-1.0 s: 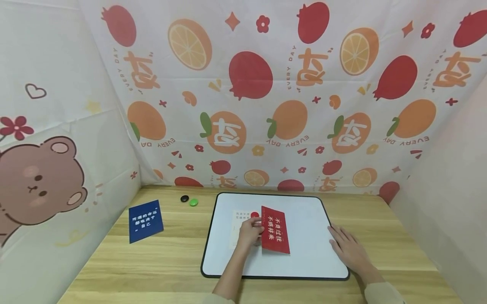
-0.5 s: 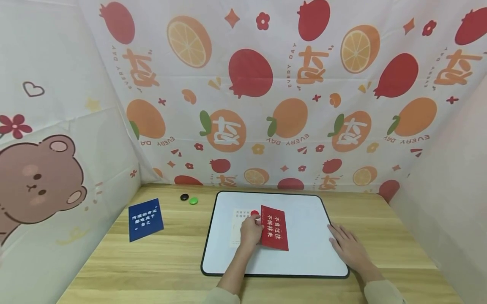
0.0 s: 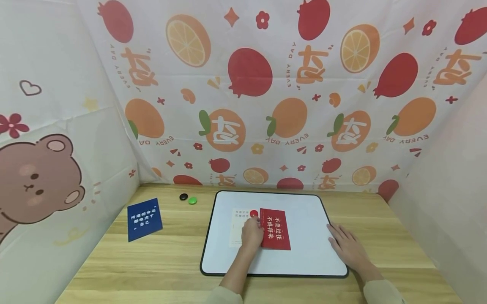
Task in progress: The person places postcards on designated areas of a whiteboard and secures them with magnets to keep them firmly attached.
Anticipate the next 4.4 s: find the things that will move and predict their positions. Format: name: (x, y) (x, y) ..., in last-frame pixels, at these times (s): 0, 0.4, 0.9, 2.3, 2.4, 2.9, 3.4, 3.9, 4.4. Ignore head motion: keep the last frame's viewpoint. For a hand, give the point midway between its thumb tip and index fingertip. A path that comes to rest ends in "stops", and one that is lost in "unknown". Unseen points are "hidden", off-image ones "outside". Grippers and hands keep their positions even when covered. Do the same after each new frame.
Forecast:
left hand: (249, 225) (249, 226) (250, 226) (245, 221) (243, 219) (221, 211) (190, 202) (181, 204) (179, 207)

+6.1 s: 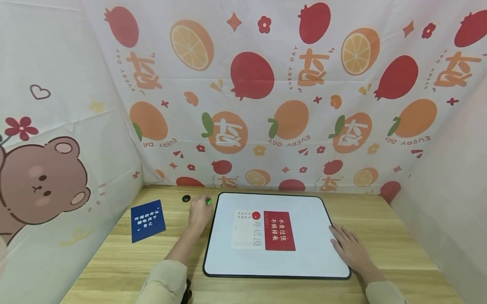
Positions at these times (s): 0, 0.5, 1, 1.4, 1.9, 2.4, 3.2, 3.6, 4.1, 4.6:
green round magnet: (208, 201) (217, 200) (226, 200) (236, 201) (248, 203) (259, 203) (276, 209) (286, 211) stops
left hand: (197, 202) (206, 201) (216, 201) (226, 201) (238, 203) (249, 204) (266, 211) (276, 213) stops

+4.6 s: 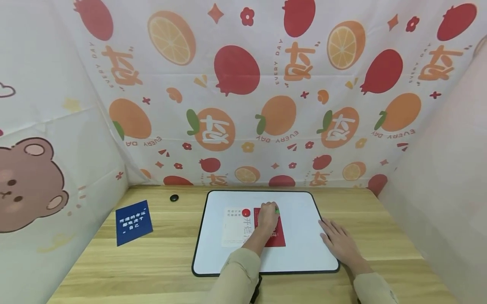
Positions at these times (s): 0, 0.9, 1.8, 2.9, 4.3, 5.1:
blue postcard: (134, 223) (134, 223) (134, 223) (133, 220) (144, 221) (150, 214)
left hand: (266, 212) (264, 211) (232, 199) (126, 215) (110, 228) (121, 223)

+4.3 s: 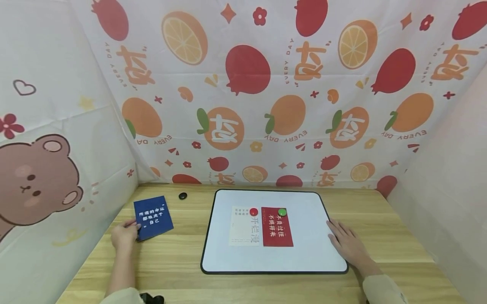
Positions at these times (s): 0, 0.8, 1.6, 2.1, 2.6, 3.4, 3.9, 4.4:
blue postcard: (154, 218) (160, 212) (179, 201) (190, 198) (202, 200) (216, 199) (237, 199) (250, 204)
left hand: (121, 225) (132, 220) (150, 207) (160, 204) (170, 206) (187, 203) (207, 204) (221, 207)

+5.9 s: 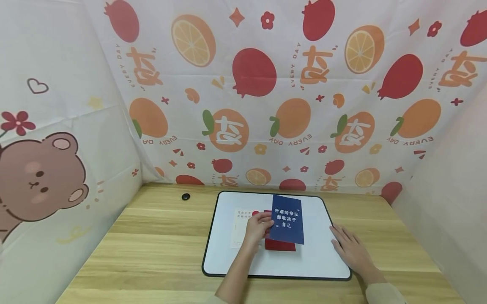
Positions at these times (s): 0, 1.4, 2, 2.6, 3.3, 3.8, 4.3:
blue postcard: (287, 219) (299, 224) (302, 227) (305, 230) (310, 234) stops
left hand: (259, 219) (273, 222) (279, 225) (282, 230) (285, 234) stops

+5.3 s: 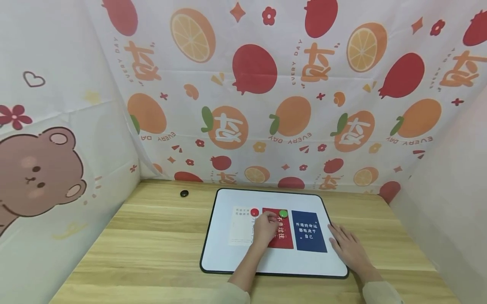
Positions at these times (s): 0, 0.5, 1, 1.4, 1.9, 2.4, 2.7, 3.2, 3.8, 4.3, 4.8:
black round magnet: (184, 193) (184, 193) (184, 193) (184, 193) (184, 193) (184, 193) (184, 193) (185, 196) (187, 199) (191, 195) (209, 191)
left hand: (267, 221) (292, 243) (293, 245) (288, 236) (247, 207) (207, 196) (187, 193) (175, 195) (173, 199) (179, 195) (198, 191)

